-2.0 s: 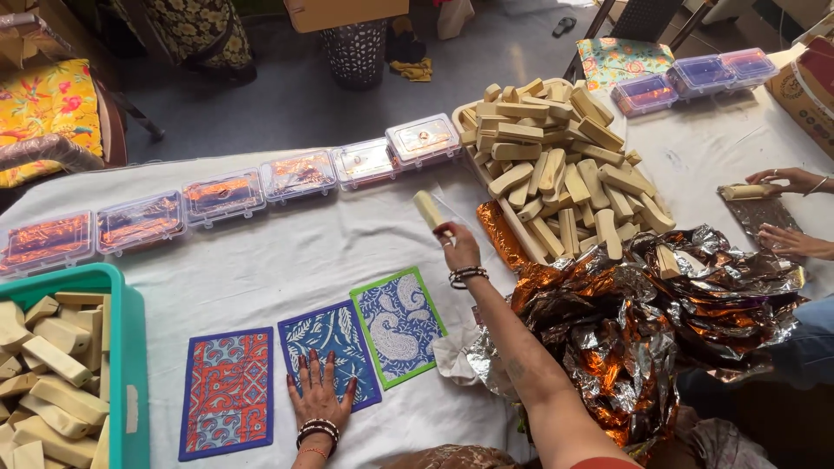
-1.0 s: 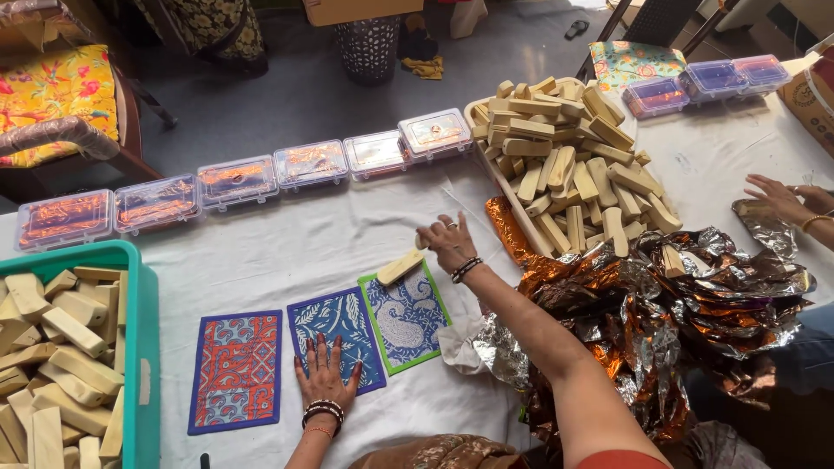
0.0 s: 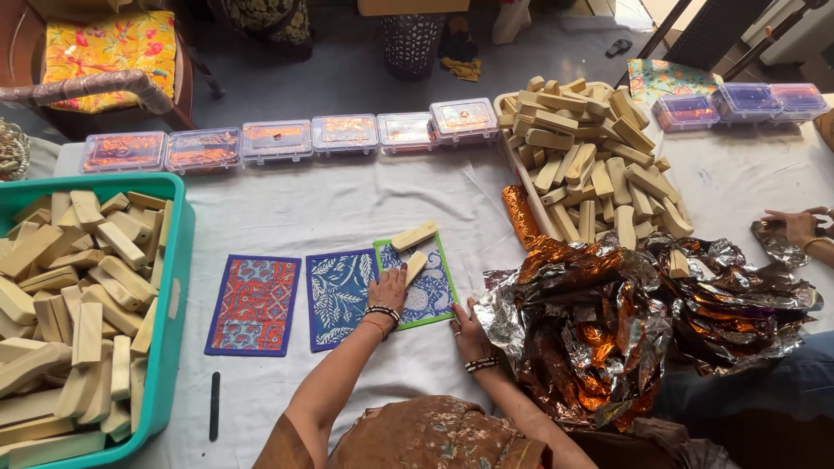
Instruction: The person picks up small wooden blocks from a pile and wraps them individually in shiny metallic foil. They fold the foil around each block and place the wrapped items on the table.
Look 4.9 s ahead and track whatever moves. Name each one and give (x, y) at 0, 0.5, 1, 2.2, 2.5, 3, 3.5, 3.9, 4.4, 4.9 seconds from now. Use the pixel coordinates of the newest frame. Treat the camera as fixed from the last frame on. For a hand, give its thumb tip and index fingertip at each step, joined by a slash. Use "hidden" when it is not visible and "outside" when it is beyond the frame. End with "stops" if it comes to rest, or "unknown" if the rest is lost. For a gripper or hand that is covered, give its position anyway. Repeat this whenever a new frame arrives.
pale wooden block: (412, 268) (399, 298) (420, 315) (406, 321) (403, 323) (401, 317) (400, 311) (399, 307) (396, 297) hidden
white wiping cloth: (467, 317) (461, 308) (424, 286) (400, 289) (410, 295) (389, 272) (391, 289) (403, 274) (400, 284) (382, 278)
left hand: (401, 288)/(402, 266) (402, 310)/(386, 294) (413, 305)/(424, 312) (403, 294)/(414, 286) (406, 297)/(416, 304) (395, 286)/(401, 285) (388, 286)/(400, 275) (399, 288)/(413, 292) (407, 291)/(408, 295) (405, 302)/(402, 289)
right hand: (449, 321)/(451, 301) (453, 307)/(457, 300) (429, 271)/(424, 277) (395, 312)/(391, 304) (413, 276)/(415, 277) (381, 293)/(375, 287) (394, 280)/(392, 275) (412, 248)/(408, 254) (404, 259)/(400, 265) (376, 278)/(373, 273)

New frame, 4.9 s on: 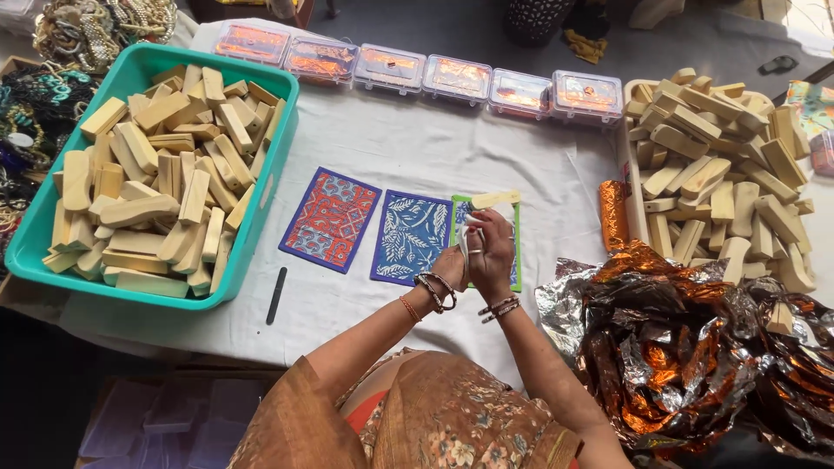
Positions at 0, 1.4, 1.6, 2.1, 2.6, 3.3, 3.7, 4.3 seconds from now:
pale wooden block: hidden hidden (445, 273) hidden hidden hidden (453, 256) (443, 264)
white wiping cloth: (480, 231) (452, 255) (469, 242) (439, 245) (401, 254) (405, 241) (476, 230) (471, 231)
left hand: (479, 264)/(479, 251) (458, 281)/(458, 270) (450, 250)/(454, 270) (442, 243)/(450, 257) (437, 252)/(443, 255) (434, 235)/(451, 231) (451, 246)/(454, 262) (446, 247)/(451, 264)
right hand: (474, 229)/(470, 224) (452, 242)/(453, 240) (489, 216)/(484, 223) (448, 220)/(448, 223) (407, 244)/(407, 243) (406, 243)/(421, 230) (494, 213)/(487, 220) (487, 220)/(480, 225)

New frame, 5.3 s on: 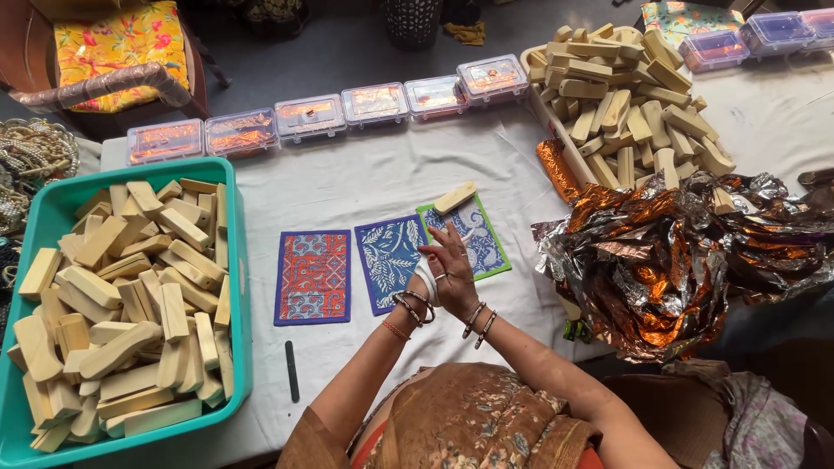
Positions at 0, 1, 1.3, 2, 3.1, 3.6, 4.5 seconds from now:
pale wooden block: (455, 197) (455, 197) (461, 199) (523, 232) hidden (438, 289) hidden
pale wooden block: hidden (413, 270) (409, 270) (400, 288) (389, 289) stops
white wiping cloth: (426, 275) (458, 233) (451, 238) (498, 268) (420, 276) (437, 258) (432, 254)
left hand: (443, 253)/(454, 250) (425, 282)/(413, 280) (426, 292)/(410, 281) (408, 284)/(397, 274) (435, 261)/(447, 254) (433, 255)/(450, 255) (457, 289)/(456, 277)
right hand: (431, 258)/(421, 251) (454, 232)/(455, 219) (458, 225)/(439, 201) (501, 251)/(508, 236) (430, 272)/(425, 263) (452, 251)/(452, 248) (431, 265)/(429, 264)

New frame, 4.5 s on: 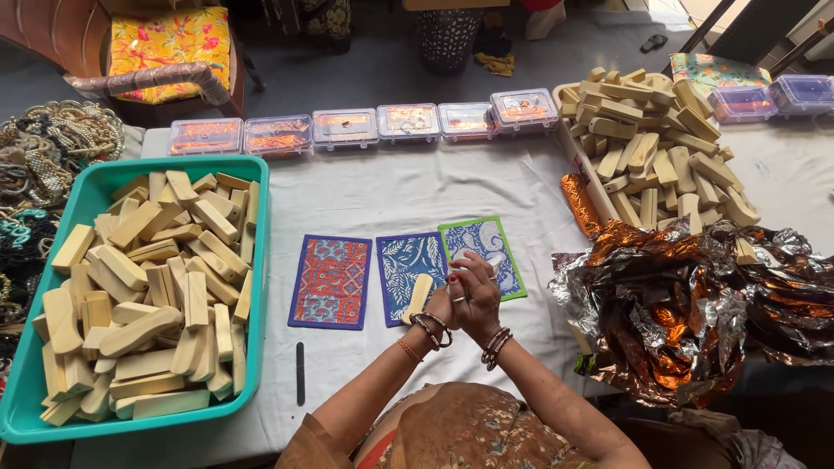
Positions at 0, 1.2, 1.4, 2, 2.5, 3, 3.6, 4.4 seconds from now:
pale wooden block: hidden (447, 281) (442, 282) (431, 283) (414, 275) (467, 260) (468, 248) (436, 250)
pale wooden block: (417, 298) (417, 298) (417, 298) (423, 286) (428, 277) (451, 259) (445, 247) (458, 236)
white wiping cloth: (457, 264) (468, 271) (447, 272) (511, 286) (516, 284) (526, 284) stops
left hand: (472, 302)/(472, 291) (449, 271)/(454, 276) (458, 301)/(459, 293) (431, 297)/(422, 273) (429, 286)/(414, 272) (436, 243)/(452, 247) (422, 232)/(441, 234) (422, 235)/(438, 229)
right hand: (454, 275)/(452, 274) (481, 253)/(470, 256) (444, 275)/(440, 271) (500, 287)/(509, 267) (495, 290)/(513, 270) (469, 268)/(469, 253) (479, 249)/(474, 238) (445, 267)/(451, 240)

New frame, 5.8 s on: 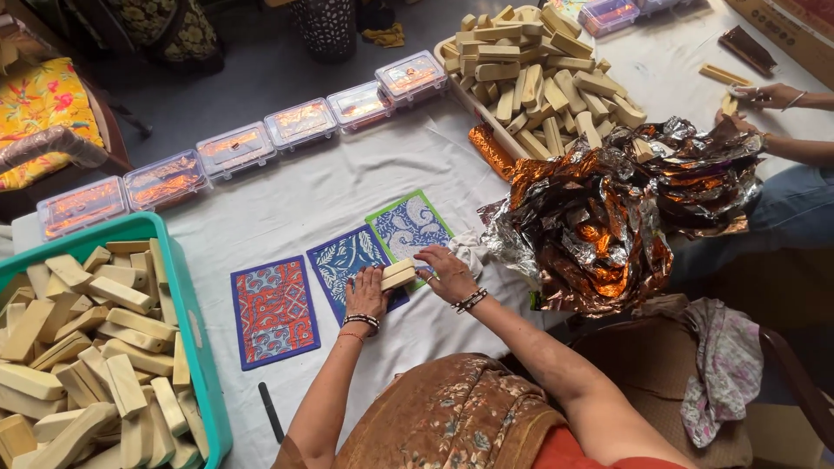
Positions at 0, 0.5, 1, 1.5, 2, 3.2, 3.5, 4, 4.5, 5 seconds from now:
pale wooden block: (397, 270) (396, 268) (397, 269) (396, 269) (396, 270) (382, 284) stops
pale wooden block: (400, 279) (399, 277) (401, 279) (400, 279) (399, 281) (382, 297) stops
copper and silver foil sheet: hidden hidden (618, 204) (622, 182) (437, 227) (389, 224) (361, 219) (373, 226) (382, 201) (364, 222)
left hand: (390, 291)/(381, 265) (389, 289)/(379, 264) (390, 290)/(382, 263) (390, 290)/(381, 264) (404, 287)/(383, 260) (308, 246)/(310, 241) (362, 251)/(368, 236) (347, 249)/(358, 237) (305, 262)/(311, 254) (370, 251)/(336, 223)
right hand: (419, 272)/(418, 251) (585, 227)/(595, 221) (609, 207)/(622, 201) (628, 183)/(630, 181) (447, 228)/(445, 223) (426, 216)/(425, 214) (374, 273)/(370, 264) (378, 227)/(402, 198) (416, 201)/(411, 197) (385, 219)/(378, 223)

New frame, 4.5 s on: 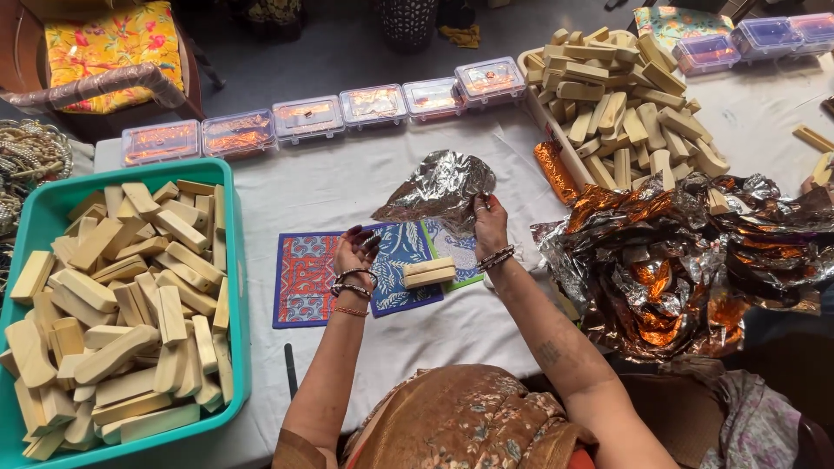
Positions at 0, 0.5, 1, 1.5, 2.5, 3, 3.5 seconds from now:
copper and silver foil sheet: (440, 190) (420, 206) (411, 200) (413, 204) (430, 196) (421, 212) (411, 221)
left hand: (354, 232)/(361, 226) (420, 235)/(392, 202) (401, 218)/(395, 210) (388, 215)/(361, 197) (401, 228)/(391, 215) (415, 226)/(417, 211) (418, 258)/(422, 241)
right hand: (474, 197)/(469, 192) (442, 207)/(434, 209) (445, 227)/(444, 216) (444, 226)/(444, 223) (451, 218)/(456, 205) (437, 236)/(442, 225) (425, 285)/(433, 262)

